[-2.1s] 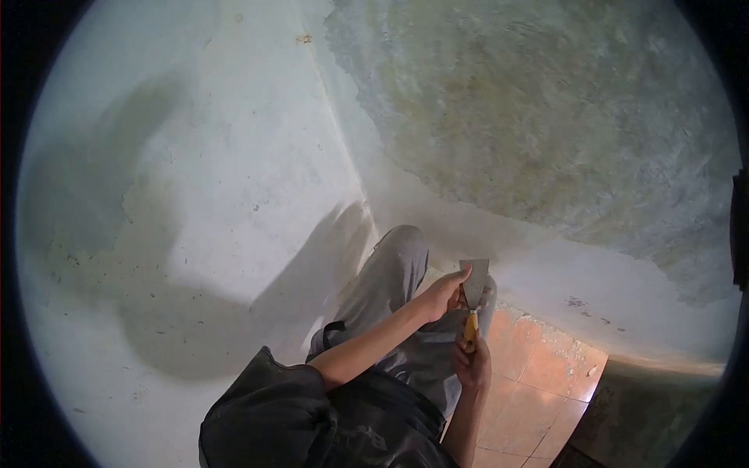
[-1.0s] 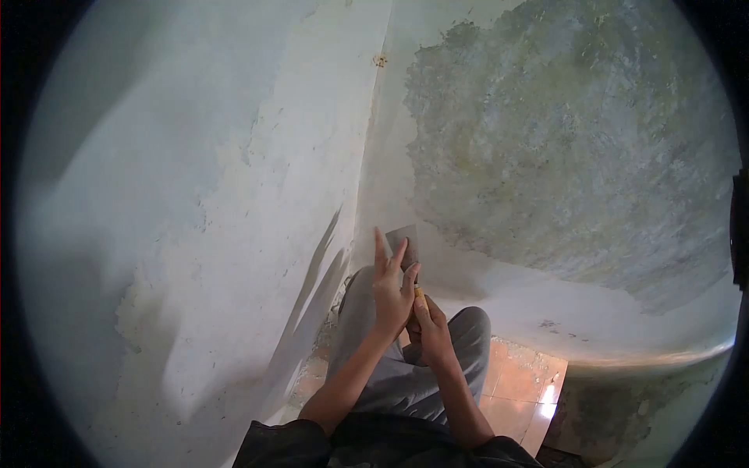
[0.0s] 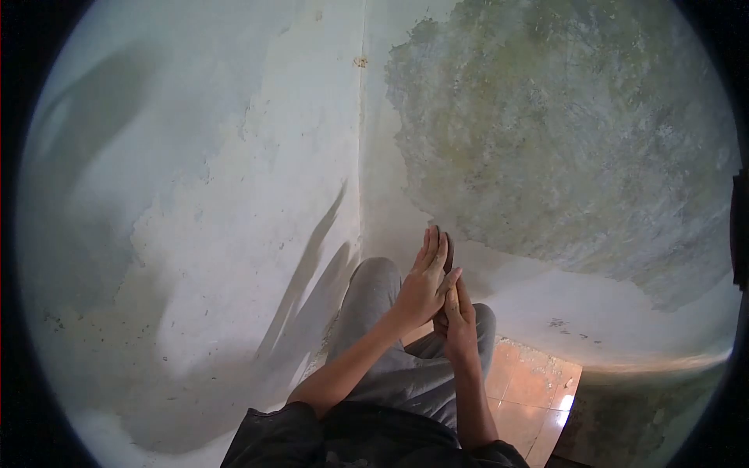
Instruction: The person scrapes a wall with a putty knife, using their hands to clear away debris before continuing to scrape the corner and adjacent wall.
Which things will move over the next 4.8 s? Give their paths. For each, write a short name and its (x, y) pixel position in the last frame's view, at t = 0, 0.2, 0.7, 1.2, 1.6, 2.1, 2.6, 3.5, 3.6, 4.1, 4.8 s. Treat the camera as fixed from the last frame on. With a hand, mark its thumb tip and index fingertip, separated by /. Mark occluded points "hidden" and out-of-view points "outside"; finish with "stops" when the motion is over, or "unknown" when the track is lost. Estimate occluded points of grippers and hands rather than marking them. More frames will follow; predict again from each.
putty knife with yellow handle: (446, 271) (435, 229) (425, 168) (421, 164) (421, 162) (421, 166) (424, 167) (418, 159) (418, 163) (413, 158) (418, 149)
left hand: (456, 268)/(441, 230) (444, 228)/(422, 190) (404, 191)/(412, 146) (422, 192)/(406, 141) (425, 185)/(406, 141) (426, 193)/(406, 144) (421, 188)/(409, 142) (422, 199)/(404, 148) (418, 190)/(402, 140) (414, 184)/(399, 134) (421, 184)/(405, 129)
right hand: (451, 289)/(450, 270) (437, 246)/(435, 225) (430, 185)/(426, 170) (426, 181)/(426, 166) (422, 181)/(428, 167) (415, 184)/(419, 164) (416, 177)/(414, 158) (409, 179)/(407, 161) (413, 182)/(408, 164) (408, 184)/(404, 177) (411, 164)/(406, 156)

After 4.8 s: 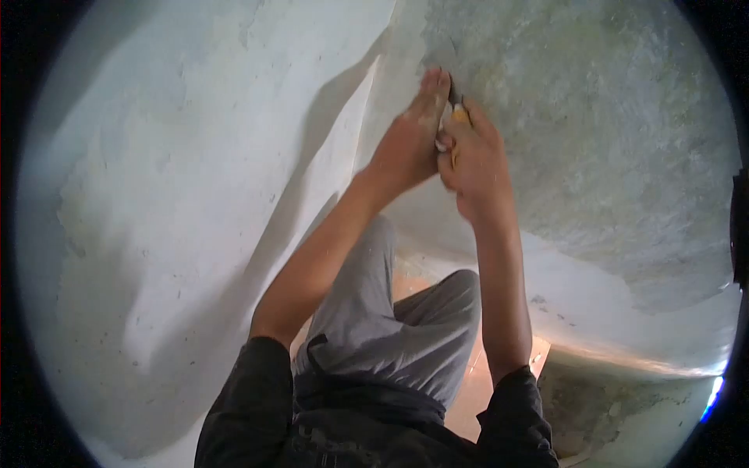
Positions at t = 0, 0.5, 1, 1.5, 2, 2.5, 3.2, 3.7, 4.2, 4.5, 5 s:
putty knife with yellow handle: (455, 99) (462, 98) (439, 81) (448, 91) (451, 88) (441, 82) (446, 90) (448, 84) stops
left hand: (445, 140)/(440, 73) (453, 143)/(447, 76) (434, 121)/(423, 56) (437, 127)/(435, 60) (438, 130)/(440, 63) (428, 122)/(427, 57) (432, 121)/(435, 62) (432, 120)/(433, 57) (431, 111)/(433, 48) (436, 122)/(437, 55) (434, 120)/(434, 56)
right hand: (450, 115)/(442, 104) (454, 113)/(446, 103) (438, 118)/(433, 112) (444, 115)/(436, 103) (468, 87)/(437, 84) (448, 84)/(425, 81) (449, 93)/(431, 84) (449, 93)/(434, 82) (448, 85)/(433, 78) (449, 87)/(434, 78) (447, 91)/(432, 84)

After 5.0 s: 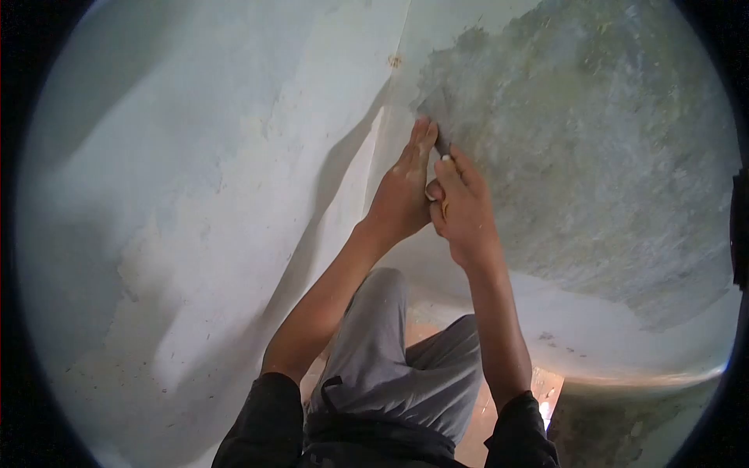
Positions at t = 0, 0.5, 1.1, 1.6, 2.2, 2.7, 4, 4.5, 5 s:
putty knife with yellow handle: (442, 149) (439, 147) (447, 142) (444, 141) (451, 138) (450, 138) (440, 142) (446, 163) (439, 181)
left hand: (431, 183)/(428, 124) (439, 185)/(424, 122) (443, 181)/(430, 117) (442, 180)/(433, 117) (442, 174)/(437, 112) (440, 181)/(438, 116) (421, 186)/(430, 128) (429, 215)/(436, 148) (424, 228)/(430, 156)
right hand: (439, 160)/(426, 153) (438, 154)/(426, 142) (447, 155)/(435, 140) (448, 145)/(433, 140) (451, 145)/(435, 132) (446, 146)/(435, 134) (436, 151)/(425, 137) (444, 178)/(435, 154) (453, 184)/(433, 171)

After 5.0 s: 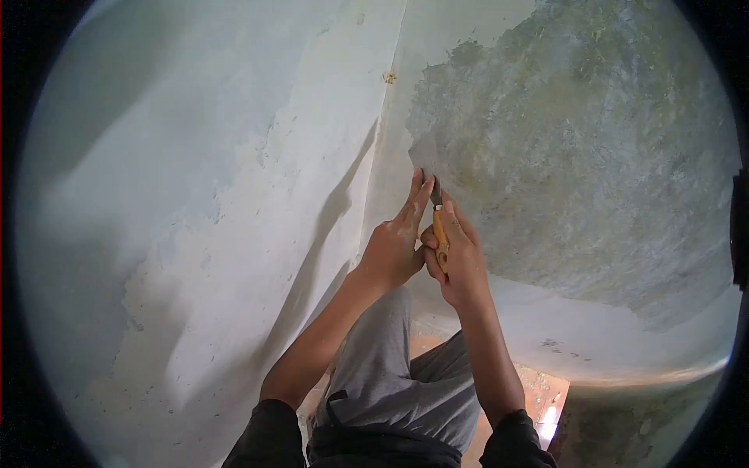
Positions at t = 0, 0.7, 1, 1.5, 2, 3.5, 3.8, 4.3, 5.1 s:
putty knife with yellow handle: (437, 199) (432, 183) (435, 182) (437, 182) (437, 176) (433, 180) (434, 178) (434, 167) (449, 252)
left hand: (423, 245)/(427, 173) (426, 231)/(426, 160) (425, 229)/(425, 155) (423, 231)/(426, 152) (434, 237)/(431, 157) (430, 231)/(429, 155) (428, 231)/(427, 153) (434, 224)/(427, 143) (432, 282)/(449, 224)
right hand: (451, 201)/(430, 188) (439, 187)/(428, 171) (440, 192)/(428, 176) (439, 187)/(424, 171) (444, 187)/(433, 173) (436, 189)/(419, 181) (434, 185)/(420, 175) (438, 175)/(428, 162) (443, 264)/(445, 239)

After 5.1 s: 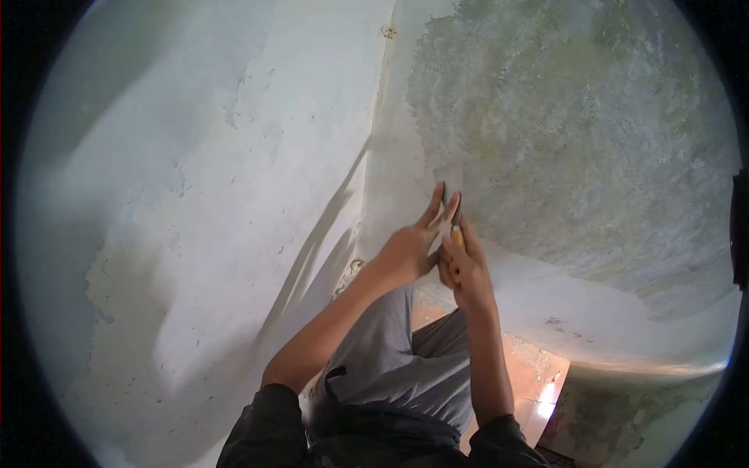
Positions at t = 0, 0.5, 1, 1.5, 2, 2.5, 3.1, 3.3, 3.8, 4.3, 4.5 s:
putty knife with yellow handle: (455, 221) (456, 301) (465, 315) (465, 316) (465, 317) (444, 311) (434, 304) (437, 287) (442, 240) (440, 227) (441, 224)
left hand: (436, 253)/(456, 192) (432, 302)/(447, 255) (449, 310)/(456, 263) (456, 315)/(456, 267) (449, 318)/(451, 270) (428, 314)/(425, 268) (417, 306)/(420, 269) (419, 289)/(423, 254) (434, 248)/(432, 215) (436, 239)/(429, 202) (443, 233)/(430, 199)
right hand: (449, 235)/(452, 207) (454, 320)/(451, 292) (466, 333)/(460, 305) unknown

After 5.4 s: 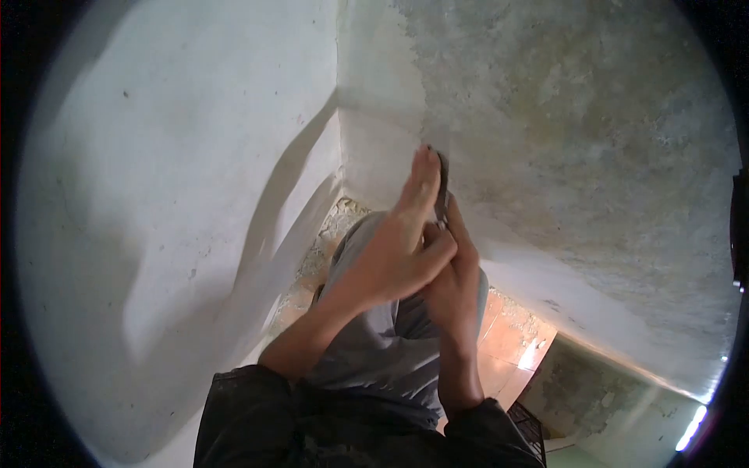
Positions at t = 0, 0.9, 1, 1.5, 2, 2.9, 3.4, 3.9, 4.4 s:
left hand: (442, 228)/(423, 151) (443, 224)/(418, 154) (445, 231)/(423, 157) (456, 222)/(428, 146) (458, 237)/(431, 159) (438, 230)/(416, 160) (431, 217)/(413, 145) (445, 231)/(421, 150) (451, 227)/(430, 153)
right hand: (429, 236)/(444, 200) (431, 221)/(436, 183) (433, 230)/(436, 192) (436, 217)/(444, 174) (436, 229)/(445, 183) (422, 224)/(435, 176) (413, 217)/(430, 175) (422, 212)/(435, 170) (435, 227)/(441, 178)

